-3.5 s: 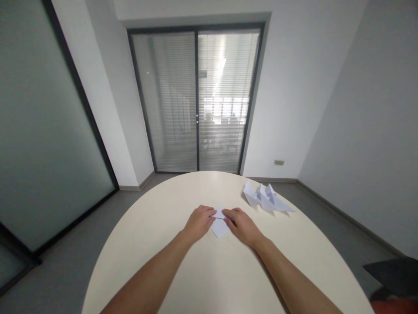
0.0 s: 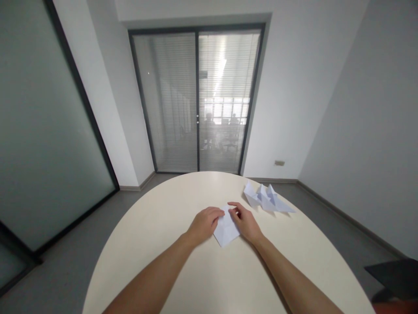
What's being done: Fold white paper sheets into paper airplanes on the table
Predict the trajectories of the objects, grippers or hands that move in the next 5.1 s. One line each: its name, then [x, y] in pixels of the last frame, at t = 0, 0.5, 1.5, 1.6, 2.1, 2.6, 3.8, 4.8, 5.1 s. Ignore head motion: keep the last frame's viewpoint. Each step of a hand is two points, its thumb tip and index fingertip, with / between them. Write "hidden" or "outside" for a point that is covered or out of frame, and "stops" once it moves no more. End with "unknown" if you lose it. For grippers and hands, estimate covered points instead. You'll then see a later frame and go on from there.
folded white paper: [225, 227] [222, 218] [221, 217] [221, 217] [220, 216] [220, 214] [221, 215] [222, 218] [221, 219]
left hand: [217, 218]/[226, 216] [220, 220]/[222, 217] [224, 224]/[226, 219] [224, 224]/[226, 219] [221, 223]/[223, 216] [217, 222]/[224, 218] [213, 216]/[218, 207] [221, 224]/[223, 220] [221, 224]/[224, 215]
right hand: [230, 210]/[227, 204] [229, 215]/[224, 212] [226, 223]/[221, 209] [226, 223]/[221, 208] [226, 233]/[218, 214] [226, 220]/[218, 216] [232, 216]/[225, 207] [229, 225]/[224, 222] [229, 225]/[220, 214]

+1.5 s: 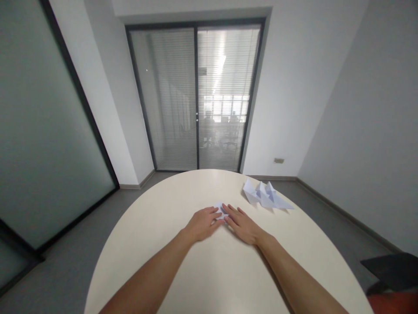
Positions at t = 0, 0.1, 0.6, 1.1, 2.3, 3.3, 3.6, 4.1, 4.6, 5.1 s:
left hand: [224, 221]/[225, 216] [224, 220]/[226, 216] [221, 220]/[222, 213] [217, 219]/[223, 215] [212, 213]/[218, 204] [220, 221]/[223, 217] [221, 221]/[224, 212] [220, 222]/[224, 213] [219, 222]/[222, 211] [219, 220]/[219, 210]
right hand: [225, 219]/[221, 206] [225, 220]/[220, 205] [226, 230]/[218, 211] [225, 216]/[218, 213] [232, 213]/[224, 204] [229, 221]/[224, 218] [229, 221]/[220, 211] [226, 221]/[219, 214] [225, 222]/[218, 215] [225, 220]/[217, 218]

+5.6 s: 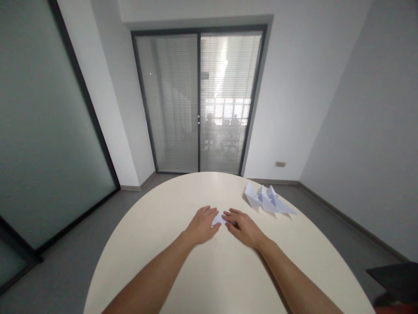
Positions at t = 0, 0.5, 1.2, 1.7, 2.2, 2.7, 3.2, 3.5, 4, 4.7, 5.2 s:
left hand: [219, 224]/[221, 213] [219, 223]/[220, 215] [217, 217]/[221, 212] [215, 212]/[219, 208] [215, 213]/[220, 210] [211, 216]/[218, 213] [216, 218]/[219, 216] [217, 219]/[220, 215] [217, 215]/[219, 205] [216, 215]/[222, 215] [218, 211]/[220, 212]
right hand: [228, 224]/[219, 218] [226, 220]/[221, 217] [228, 219]/[224, 207] [230, 213]/[226, 207] [230, 214]/[224, 209] [228, 222]/[219, 215] [225, 226]/[217, 221] [225, 229]/[219, 213] [226, 221]/[224, 201] [228, 218]/[222, 216] [227, 215]/[224, 209]

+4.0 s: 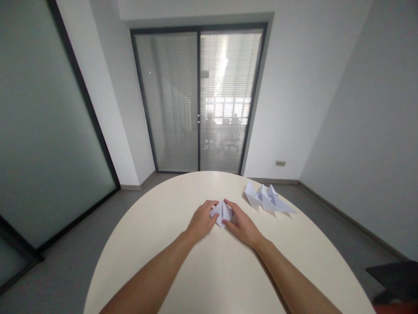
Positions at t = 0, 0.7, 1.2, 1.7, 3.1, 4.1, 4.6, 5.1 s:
left hand: [216, 214]/[219, 204] [216, 215]/[221, 215] [218, 210]/[220, 211] [219, 220]/[220, 208] [219, 225]/[223, 218] [217, 221]/[223, 213] [217, 211]/[221, 204] [218, 209]/[220, 208]
right hand: [225, 221]/[224, 201] [228, 217]/[221, 216] [227, 214]/[224, 208] [228, 215]/[226, 209] [230, 223]/[222, 214] [225, 228]/[221, 210] [227, 217]/[222, 201] [228, 215]/[220, 205]

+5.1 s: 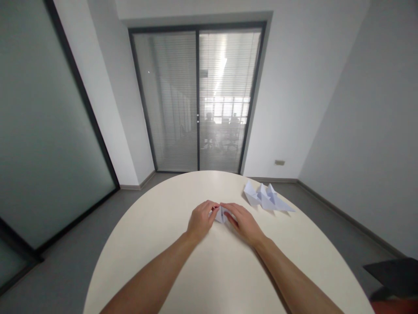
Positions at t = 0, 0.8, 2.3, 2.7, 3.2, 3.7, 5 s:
folded white paper: [221, 214] [219, 211] [219, 204] [224, 210] [221, 209] [220, 211] [216, 215]
left hand: [218, 208]/[220, 207] [206, 200]/[207, 201] [201, 199]/[201, 199] [209, 204]/[210, 202] [213, 209]/[209, 196] [212, 208]/[209, 193] [219, 220]/[216, 209]
right hand: [227, 215]/[219, 204] [233, 208]/[231, 205] [228, 216]/[230, 198] [226, 219]/[226, 201] [228, 213]/[228, 213] [228, 212]/[223, 209] [226, 227]/[219, 221]

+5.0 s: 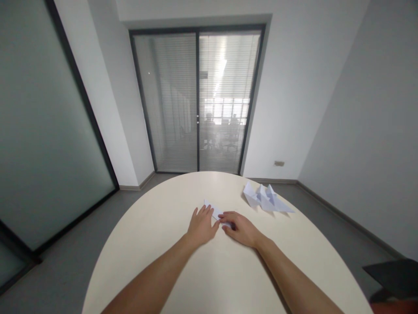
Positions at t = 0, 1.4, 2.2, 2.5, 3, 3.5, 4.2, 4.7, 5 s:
folded white paper: [216, 215] [215, 213] [215, 213] [215, 213] [218, 212] [219, 208] [232, 197] [240, 195] [241, 194]
left hand: [219, 221]/[215, 210] [214, 218]/[213, 211] [210, 213]/[208, 211] [205, 210]/[205, 211] [210, 214]/[208, 210] [213, 216]/[214, 210] stops
right hand: [226, 227]/[219, 222] [227, 227]/[217, 220] [224, 227]/[217, 225] [225, 227]/[218, 225] [227, 223]/[226, 209] [231, 219]/[224, 208] [241, 210]/[233, 204] [242, 209]/[237, 199] [242, 210]/[238, 200]

